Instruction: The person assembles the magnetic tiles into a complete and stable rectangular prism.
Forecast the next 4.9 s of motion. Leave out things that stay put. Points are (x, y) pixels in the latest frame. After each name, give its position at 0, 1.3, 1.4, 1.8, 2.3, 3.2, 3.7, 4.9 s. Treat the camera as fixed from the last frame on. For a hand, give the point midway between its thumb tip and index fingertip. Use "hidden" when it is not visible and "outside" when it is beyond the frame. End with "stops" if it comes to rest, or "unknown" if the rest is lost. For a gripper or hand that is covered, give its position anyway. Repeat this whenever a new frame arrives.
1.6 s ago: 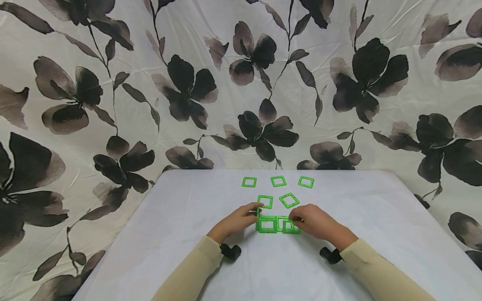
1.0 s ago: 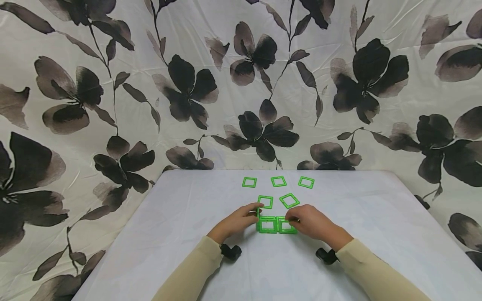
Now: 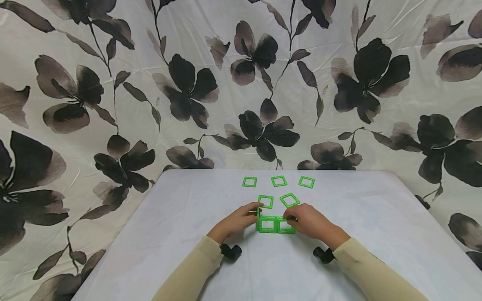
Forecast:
left hand: (255, 209) (255, 210) (255, 210) (255, 211) (255, 211) (255, 206) (259, 205) (268, 199)
right hand: (278, 221) (280, 213) (281, 212) (284, 209) (283, 214) (283, 219) (285, 228) (277, 233)

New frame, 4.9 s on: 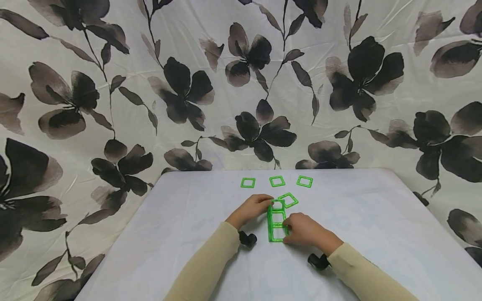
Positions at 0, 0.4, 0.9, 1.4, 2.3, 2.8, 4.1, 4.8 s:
green square magnetic tile: (288, 200) (288, 200) (288, 200) (287, 200) (290, 202) (293, 204) (293, 213) (290, 214)
right hand: (275, 233) (275, 229) (282, 213) (282, 204) (284, 206) (285, 207) (282, 206) (279, 205)

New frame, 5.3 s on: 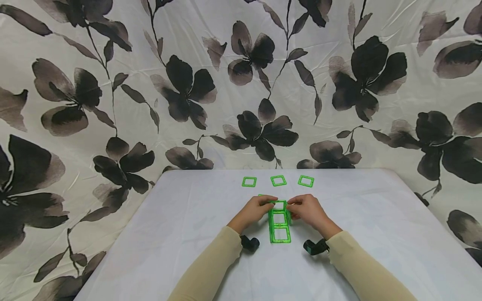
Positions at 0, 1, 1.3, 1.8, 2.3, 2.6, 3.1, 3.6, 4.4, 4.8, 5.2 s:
green square magnetic tile: (306, 181) (306, 181) (306, 181) (306, 181) (306, 181) (306, 181) (306, 181) (305, 181) (307, 189) (307, 192) (306, 194)
right hand: (279, 204) (276, 204) (277, 203) (281, 201) (287, 198) (289, 195) (292, 190) (294, 188) (297, 194) (298, 197) (296, 198)

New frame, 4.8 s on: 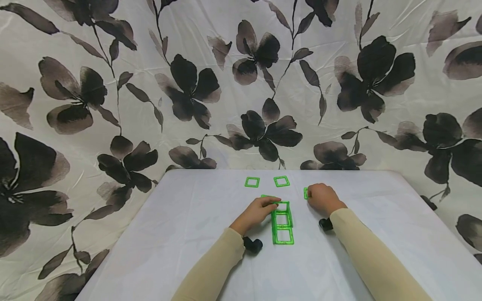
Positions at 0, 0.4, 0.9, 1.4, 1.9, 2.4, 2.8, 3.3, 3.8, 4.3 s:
green square magnetic tile: (310, 193) (310, 195) (308, 201) (307, 207) (307, 214) (305, 219) (304, 222) (302, 225) (299, 227) (296, 230)
right hand: (301, 198) (299, 199) (297, 204) (294, 205) (292, 207) (291, 210) (290, 213) (290, 215) (288, 218) (286, 219)

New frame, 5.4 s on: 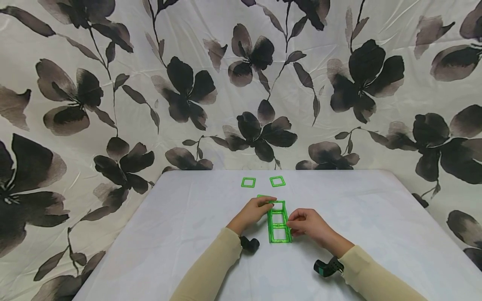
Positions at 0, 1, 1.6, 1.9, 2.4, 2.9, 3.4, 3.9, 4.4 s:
left hand: (267, 200) (268, 200) (267, 200) (267, 200) (268, 199) (267, 199) (267, 199) (264, 201) (261, 217)
right hand: (280, 221) (276, 218) (276, 218) (276, 220) (273, 221) (276, 203) (268, 199) (269, 199) (275, 198)

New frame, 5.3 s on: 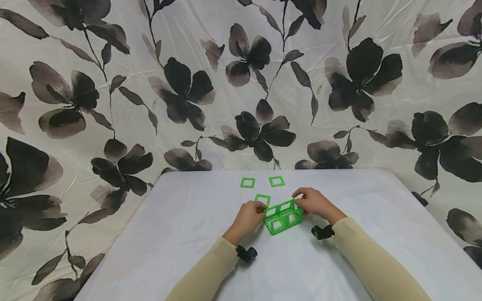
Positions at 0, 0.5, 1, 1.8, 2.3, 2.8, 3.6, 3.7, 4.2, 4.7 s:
left hand: (260, 210) (263, 204) (266, 201) (267, 201) (263, 198) (259, 199) (260, 200) (260, 200) stops
right hand: (286, 198) (291, 199) (294, 199) (295, 198) (296, 200) (297, 200) (297, 199) (296, 199) (296, 196) (295, 200)

